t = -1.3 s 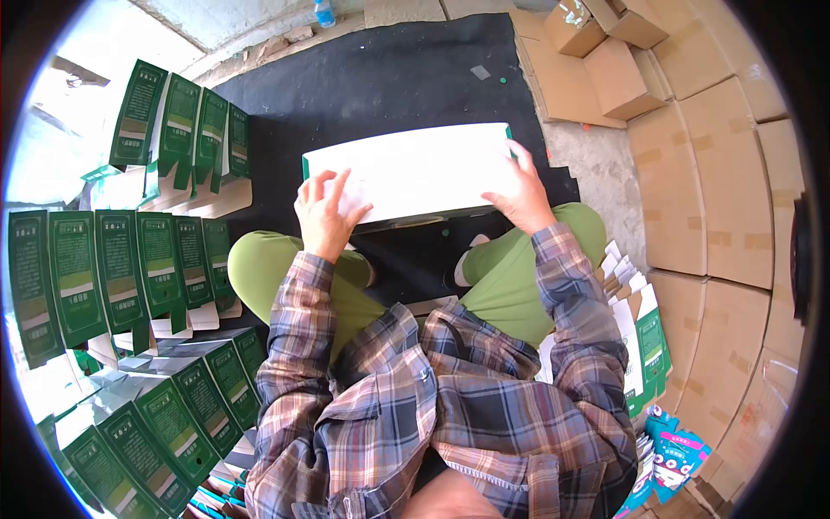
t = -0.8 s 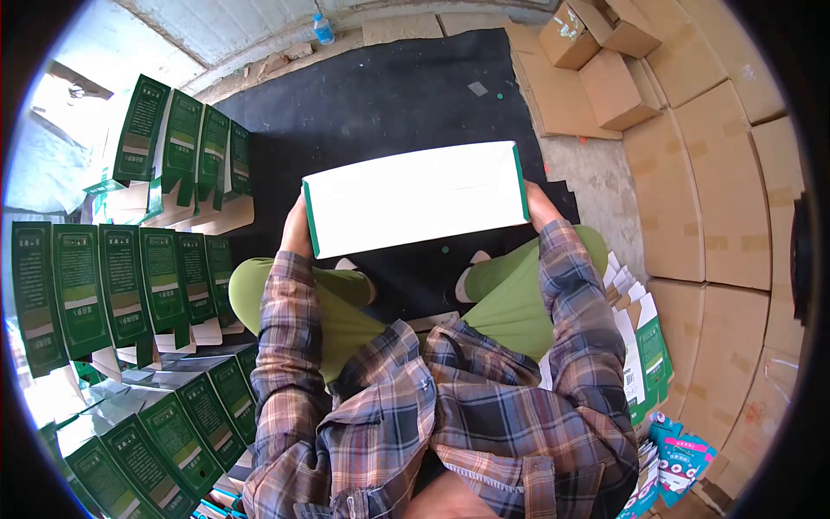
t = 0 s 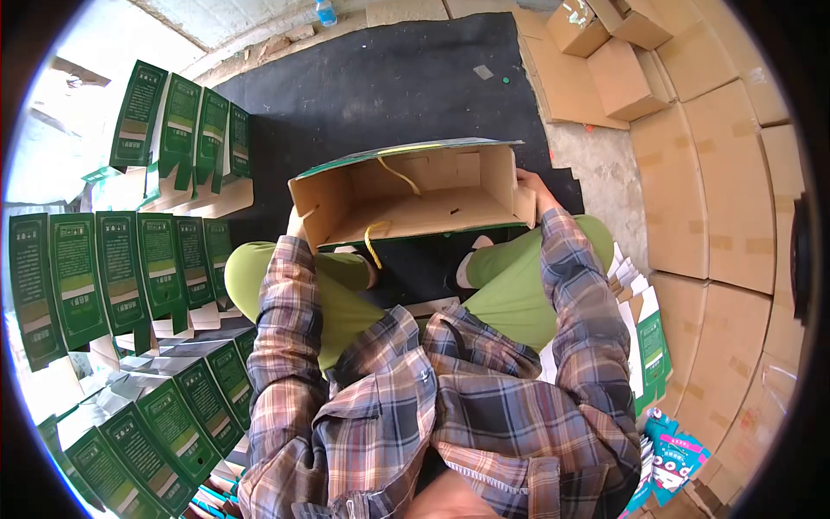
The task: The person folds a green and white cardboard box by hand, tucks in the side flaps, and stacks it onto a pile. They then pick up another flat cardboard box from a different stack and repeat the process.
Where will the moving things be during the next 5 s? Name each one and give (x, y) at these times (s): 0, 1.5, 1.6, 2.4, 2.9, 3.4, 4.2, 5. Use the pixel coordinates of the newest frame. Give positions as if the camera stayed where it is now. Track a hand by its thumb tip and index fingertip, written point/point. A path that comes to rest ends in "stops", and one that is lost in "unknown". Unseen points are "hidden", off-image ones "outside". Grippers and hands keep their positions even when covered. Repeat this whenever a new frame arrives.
green and white cardboard box: (409, 195) (405, 185) (403, 184) (411, 187) (413, 185) (412, 184) (412, 182) (359, 123)
left hand: (311, 191)/(321, 186) (315, 183)/(289, 153) (319, 192)/(290, 158) (344, 229)/(320, 159) (356, 221)/(338, 177) (345, 200)/(344, 177) (378, 230)/(372, 180) (348, 181)/(308, 149)
right hand: (506, 173)/(497, 169) (498, 189)/(503, 161) (494, 187)/(499, 159) (480, 196)/(497, 139) (480, 187)/(494, 139) (486, 194)/(487, 162) (478, 212)/(466, 164) (546, 155)/(555, 127)

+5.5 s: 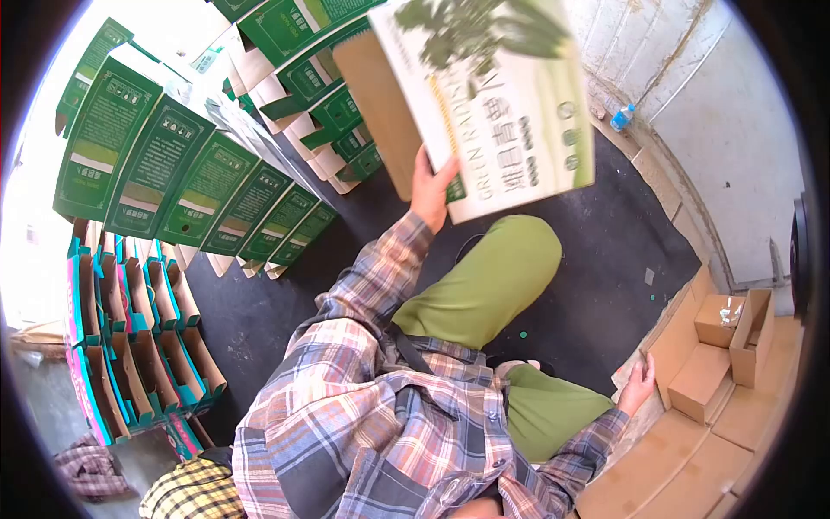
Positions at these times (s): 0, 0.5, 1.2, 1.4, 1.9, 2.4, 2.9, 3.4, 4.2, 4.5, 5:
green and white cardboard box: (482, 106) (428, 201) (419, 181) (417, 182) (411, 171) (420, 174) (430, 160) stops
green and white cardboard box: (569, 517) (569, 517) (569, 517) (569, 517) (569, 517) (569, 517) (569, 517) outside outside (630, 514) (602, 340)
left hand: (457, 156)/(440, 135) (406, 225)/(414, 227) (397, 212)/(409, 213) (395, 210)/(410, 209) (383, 191)/(399, 192) (398, 200)/(401, 208) (549, 160)/(550, 146) (578, 246)/(584, 241) (578, 252)/(585, 247) (581, 252)/(587, 246) (555, 177)/(568, 176)
right hand: (638, 362)/(649, 350) (629, 368)/(638, 357) (630, 356)/(638, 345) (629, 348)/(637, 337) (634, 417)/(641, 412) (527, 457)/(531, 457) (458, 476)/(459, 474) (455, 493)/(456, 487) outside outside/(561, 518) (640, 417)/(632, 409)

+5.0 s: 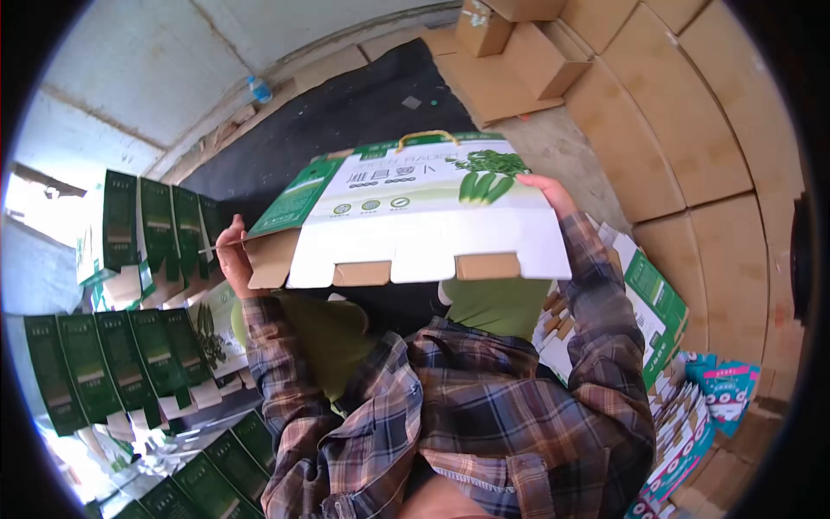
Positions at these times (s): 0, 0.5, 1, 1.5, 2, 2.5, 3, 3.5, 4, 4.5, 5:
green and white cardboard box: (405, 210) (357, 216) (349, 211) (330, 204) (337, 206) (325, 210) (328, 215) (323, 211) (322, 209) (322, 214) (347, 239)
left hand: (225, 242)/(229, 225) (261, 233)/(255, 227) (270, 243)/(262, 233) (227, 248)/(222, 245) (282, 217)/(250, 188) (312, 261)/(292, 223) (232, 253)/(216, 241) (294, 239)/(272, 219) (328, 256)/(310, 226) (328, 258)/(314, 235) (263, 241)/(280, 244)
right hand: (518, 170)/(504, 180) (457, 142)/(474, 138) (447, 164)/(463, 121) (450, 161)/(449, 131) (451, 173)/(449, 144) (423, 189)/(421, 153) (409, 194)/(408, 181) (409, 184)/(404, 170) (409, 218)/(394, 185) (410, 223)/(398, 196) (433, 171)/(433, 188)

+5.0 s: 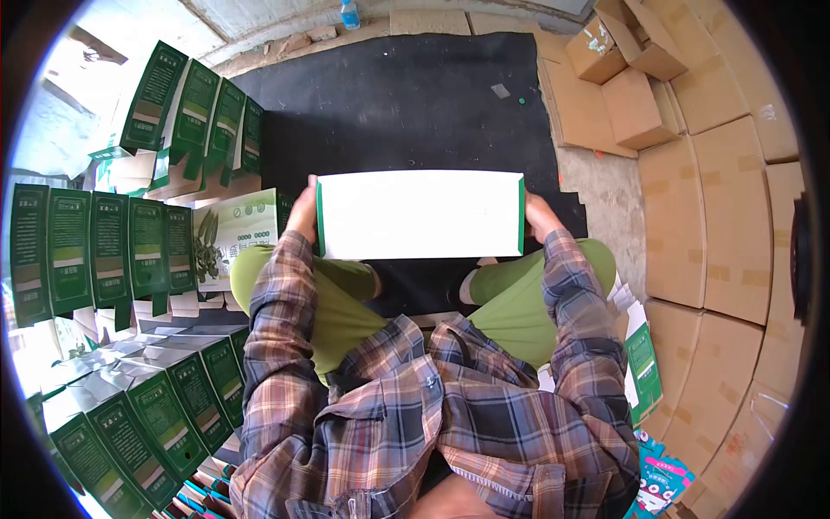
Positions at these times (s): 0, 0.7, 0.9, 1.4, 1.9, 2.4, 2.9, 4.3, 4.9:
green and white cardboard box: (420, 214) (423, 170) (422, 178) (422, 198) (420, 196) (420, 199) (419, 200) (168, 234) (216, 255)
left hand: (310, 173)/(326, 182) (314, 179)/(331, 179) (324, 192)/(333, 185) (353, 211)/(348, 186) (353, 200)/(351, 181) (375, 235)/(369, 194) (376, 234)/(370, 188) (182, 277)/(185, 259) (217, 285)/(225, 273)
right hand: (518, 176)/(507, 190) (521, 185)/(515, 185) (514, 196)/(509, 197) (512, 192)/(507, 183) (495, 208)/(502, 176) (489, 226)/(487, 186) (484, 232)/(481, 187) (549, 182)/(550, 164) (550, 184)/(551, 170)

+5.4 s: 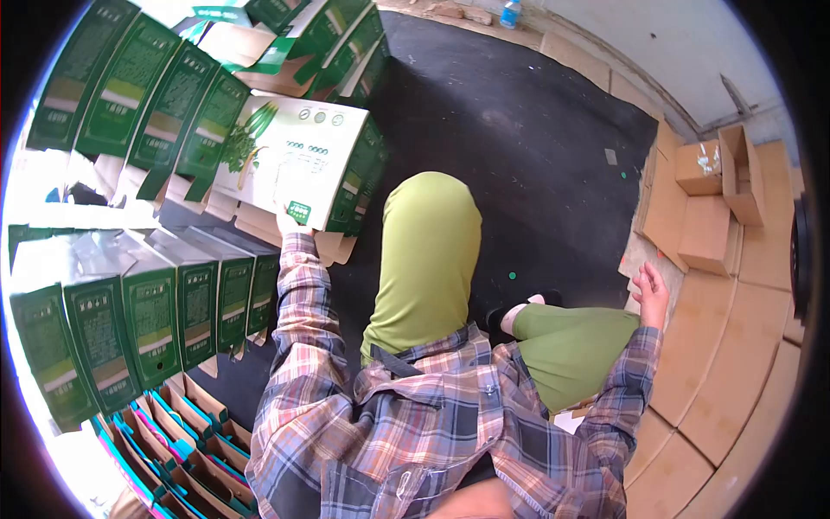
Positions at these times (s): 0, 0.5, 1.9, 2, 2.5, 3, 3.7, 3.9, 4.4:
green and white cardboard box: (641, 438) (641, 438) (569, 453) (571, 454) (597, 453) (676, 381) (686, 322) (666, 290) (659, 297)
left hand: (276, 194)/(288, 185) (281, 195)/(292, 200) (532, 222)/(543, 214) (534, 224)/(544, 216) (538, 225)/(549, 221) (539, 217)/(549, 208) (474, 148)/(477, 143) (475, 153)/(473, 141) (501, 190)/(498, 175)
right hand: (643, 270)/(646, 260) (657, 322)/(659, 316) (529, 451)/(523, 444) (536, 454)/(532, 444) (563, 456)/(563, 448) (617, 436)/(619, 421) (675, 310)/(661, 295) (675, 275)/(658, 274) (642, 257)/(685, 267)

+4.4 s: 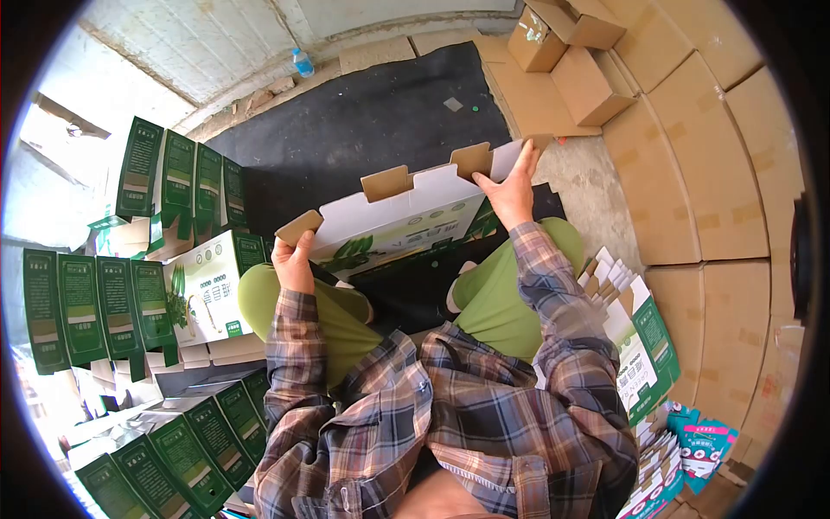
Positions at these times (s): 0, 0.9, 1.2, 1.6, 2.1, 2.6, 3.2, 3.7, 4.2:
green and white cardboard box: (409, 214) (348, 195) (356, 195) (371, 204) (334, 208) (351, 209) (369, 208) (366, 220) (335, 192)
left hand: (307, 230)/(301, 220) (268, 224)/(242, 215) (294, 206)/(289, 164) (338, 238)/(329, 217) (322, 226)/(305, 202) (341, 230)/(311, 196) (368, 249)/(354, 220) (286, 214)/(276, 205) (266, 216)/(286, 208)
right hand: (481, 171)/(535, 138) (502, 187)/(507, 153) (508, 197)/(510, 161) (506, 195)/(509, 162) (467, 199)/(466, 187) (467, 189)/(464, 182) (457, 228)/(451, 202) (496, 173)/(491, 176) (497, 163)/(480, 166)

